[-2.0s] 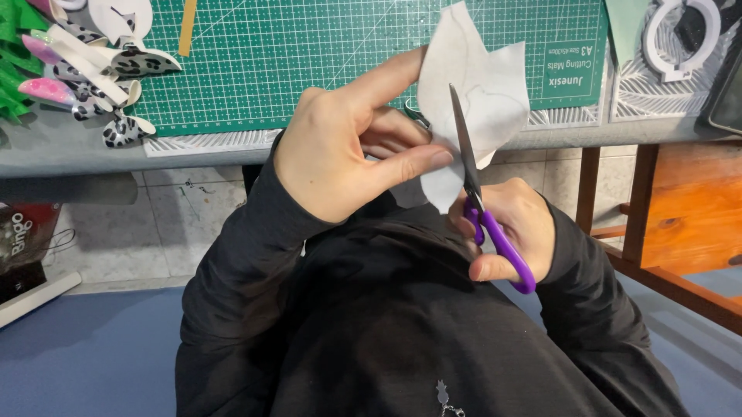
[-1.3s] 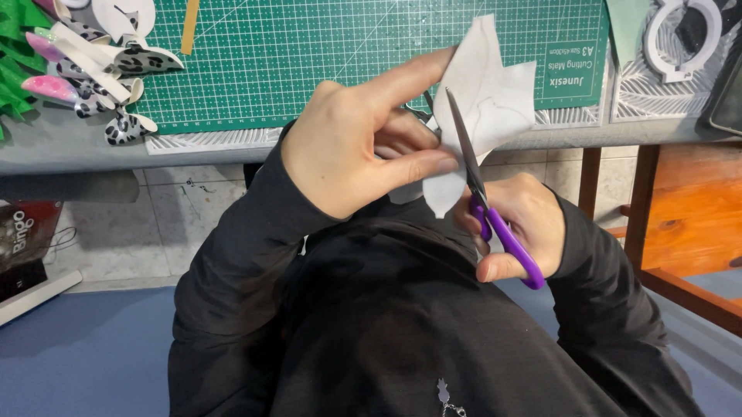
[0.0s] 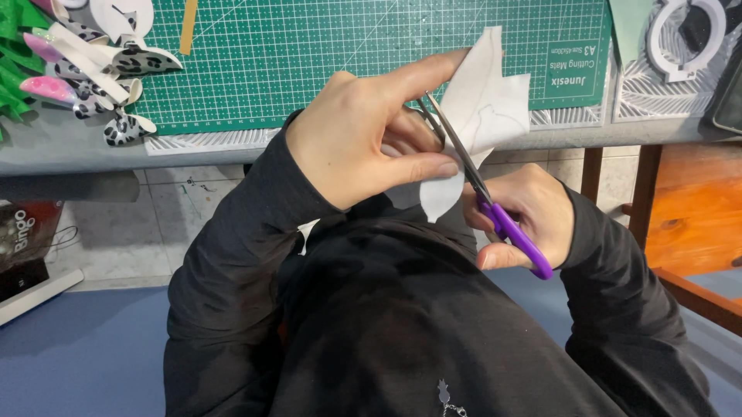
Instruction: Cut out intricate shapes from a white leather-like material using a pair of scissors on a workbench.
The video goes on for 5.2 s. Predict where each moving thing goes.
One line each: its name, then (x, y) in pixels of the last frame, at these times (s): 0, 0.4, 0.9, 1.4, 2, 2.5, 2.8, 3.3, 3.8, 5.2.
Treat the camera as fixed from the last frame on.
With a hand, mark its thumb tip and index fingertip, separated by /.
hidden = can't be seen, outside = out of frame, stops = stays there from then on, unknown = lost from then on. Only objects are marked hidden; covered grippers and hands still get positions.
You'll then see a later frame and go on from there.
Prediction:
purple-handled scissors: (482, 192) (479, 186) (468, 195) (468, 221) (467, 212) (466, 195) (461, 176) (454, 170) (457, 183) (475, 166)
white leather-like sheet with traced outlines: (482, 110) (482, 101) (482, 107) (479, 108) (476, 101) (479, 95) (471, 87) (467, 87) (471, 88) (482, 96)
left hand: (451, 167)/(466, 45) (448, 140)/(442, 64) (444, 143)/(442, 127) (449, 147)/(442, 144) (445, 141)/(437, 138) (449, 119)/(441, 112) (453, 123)/(450, 118) (445, 119)/(447, 108) (442, 115)/(447, 100) (453, 98)/(441, 117)
right hand: (480, 273)/(503, 231) (463, 260)/(487, 226) (440, 255)/(460, 221) (441, 256)/(449, 224) (434, 249)/(459, 224) (436, 250)/(450, 218) (443, 250)/(435, 214) (438, 243)/(424, 209) (437, 243)/(432, 215) (468, 238)/(452, 197)

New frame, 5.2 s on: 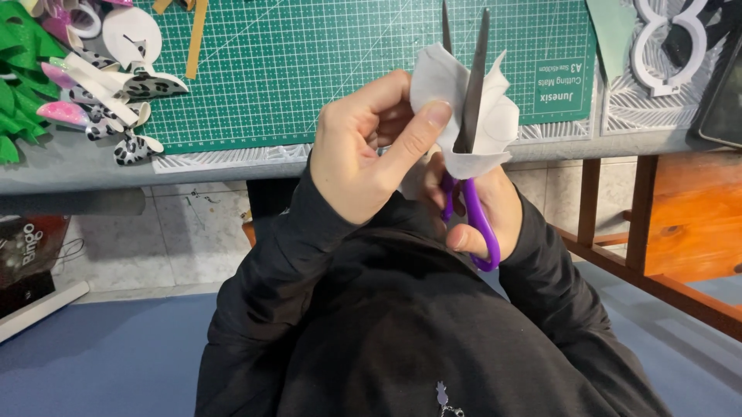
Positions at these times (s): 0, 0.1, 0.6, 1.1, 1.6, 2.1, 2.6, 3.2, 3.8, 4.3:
purple-handled scissors: (466, 176) (466, 175) (468, 175) (469, 160) (472, 164) (466, 160) (467, 155) (469, 150) (473, 145) (475, 145)
white leather-like sheet with traced outlines: (470, 110) (470, 109) (476, 115) (490, 124) (490, 125) (489, 124) (490, 120) stops
white and leopard-print bow cut-out: hidden hidden hidden (446, 124) (444, 124) (440, 127) (438, 125) (435, 128) stops
left hand: (442, 113)/(432, 130) (443, 114)/(433, 128) (440, 114)/(438, 122) (446, 114)/(447, 121) (443, 111)/(444, 119) (441, 98)/(440, 103) (442, 90)/(439, 99) (443, 87)/(445, 90) (449, 94)/(446, 104) (444, 88)/(444, 92)
right hand: (459, 245)/(446, 205) (459, 246)/(449, 207) (452, 247)/(460, 216) (471, 242)/(453, 201) (456, 237)/(464, 213) (456, 235)/(455, 207) (457, 226)/(445, 196) (464, 231)/(465, 194) (464, 222)/(474, 190) (464, 220)/(483, 196)

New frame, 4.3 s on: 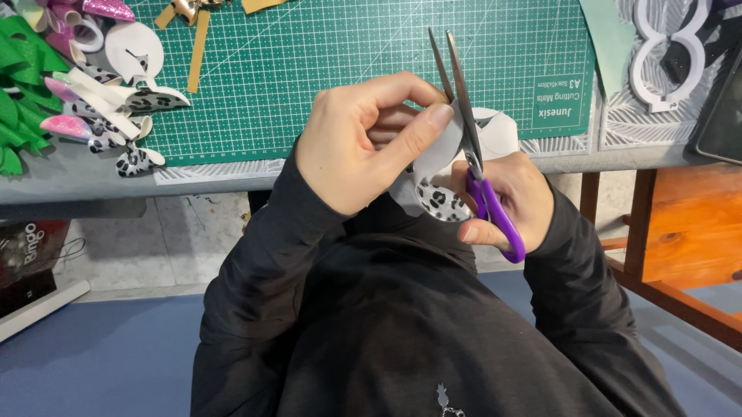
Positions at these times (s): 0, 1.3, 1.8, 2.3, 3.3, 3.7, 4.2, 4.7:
purple-handled scissors: (474, 164) (586, 117) (621, 151) (590, 130) (631, 121) (573, 138) (576, 140) (513, 205)
white leather-like sheet with traced outlines: (492, 137) (444, 130) (444, 130) (453, 132) (410, 143) (407, 142) (414, 124) (443, 104)
white and leopard-print bow cut-out: (436, 156) (420, 26) outside outside outside hidden hidden hidden
left hand: (444, 115)/(444, 117) outside outside (381, 121)/(385, 78) (457, 171)/(462, 157) (463, 176)/(465, 155) (460, 162)/(442, 133) (453, 156)/(435, 94)
right hand: (463, 240)/(482, 213) (541, 178)/(522, 159) (579, 195)/(560, 182) (516, 146)/(545, 154) (568, 164)/(565, 132) (492, 176)/(513, 163) (495, 175)/(521, 161) (484, 265)/(491, 236)

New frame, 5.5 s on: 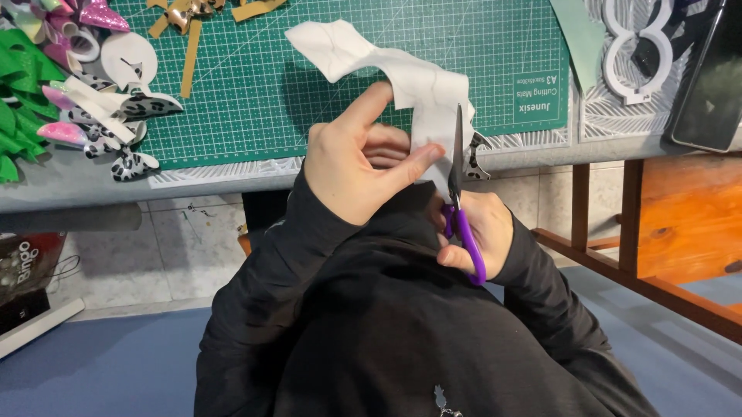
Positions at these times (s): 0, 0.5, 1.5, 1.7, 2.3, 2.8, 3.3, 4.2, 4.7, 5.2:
purple-handled scissors: (456, 197) (458, 199) (461, 201) (460, 198) (462, 200) (467, 206) (466, 208) (472, 208) stops
white leather-like sheet with traced outlines: (420, 90) (420, 89) (424, 85) (426, 84) (434, 96) (415, 78) (413, 81) (417, 79) (420, 79) (428, 80)
left hand: (438, 154)/(409, 93) (438, 153)/(410, 90) (438, 153)/(415, 108) (438, 154)/(414, 102) (441, 147)/(430, 95) (443, 160)/(408, 140) (442, 157)/(405, 148) (450, 161)/(412, 132) (441, 163)/(392, 152) (446, 170)/(415, 137)
right hand: (438, 263)/(446, 229) (436, 262)/(454, 235) (441, 263)/(447, 230) (441, 260)/(448, 229) (443, 258)/(450, 230) (453, 259)/(433, 227) (456, 260)/(441, 234) (461, 267)/(447, 234) (461, 267)/(458, 245) (468, 269)/(457, 238)

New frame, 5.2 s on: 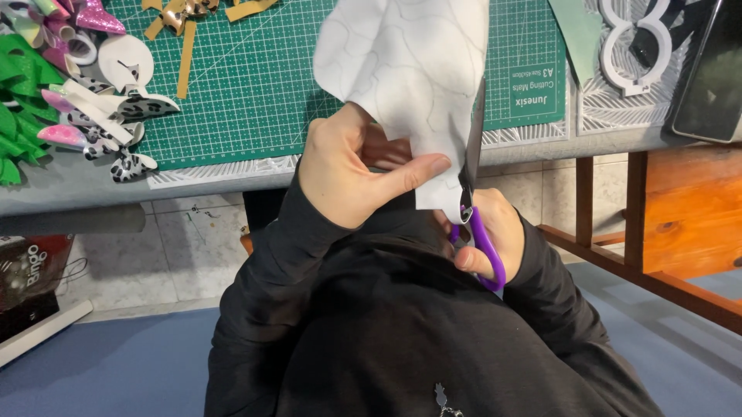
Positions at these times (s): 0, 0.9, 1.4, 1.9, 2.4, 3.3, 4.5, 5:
purple-handled scissors: (468, 203) (467, 200) (467, 199) (470, 203) (471, 200) (473, 200) (463, 199) (446, 209)
white leather-like sheet with traced outlines: (417, 75) (423, 76) (432, 75) (446, 76) (455, 78) (470, 87) (467, 81) (444, 81)
left hand: (439, 165)/(409, 133) (437, 164)/(407, 111) (434, 168)/(411, 115) (431, 160)/(419, 98) (437, 169)/(432, 81) (436, 182)/(431, 112) (429, 168)/(430, 102) (433, 177)/(419, 82)
right hand: (462, 264)/(454, 234) (461, 275)/(464, 241) (458, 274)/(473, 240) (462, 278)/(476, 242) (467, 275)/(478, 241) (485, 279)/(490, 237) (463, 271)/(472, 241) (433, 273)/(435, 247)

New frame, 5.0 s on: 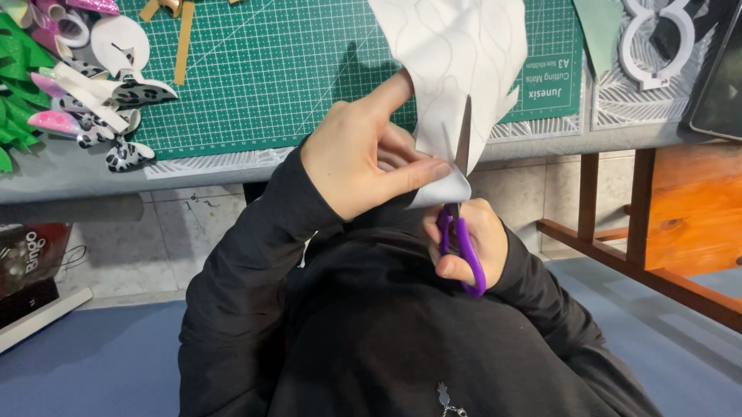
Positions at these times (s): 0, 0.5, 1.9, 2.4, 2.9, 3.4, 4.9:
purple-handled scissors: (456, 205) (458, 206) (467, 207) (472, 209) (472, 212) (471, 213) (479, 213)
white leather-like sheet with traced outlines: (459, 70) (450, 68) (446, 72) (448, 76) (447, 83) (444, 85) (425, 79)
left hand: (444, 171)/(433, 70) (447, 174)/(437, 76) (450, 155)/(429, 70) (453, 146)/(458, 129) (450, 158)/(459, 139) (450, 159)/(460, 137) (458, 161)/(442, 131)
right hand: (441, 271)/(442, 243) (442, 266)/(449, 246) (450, 265)/(458, 244) (462, 265)/(445, 237) (462, 268)/(435, 186) (458, 266)/(427, 188) (462, 260)/(440, 206)

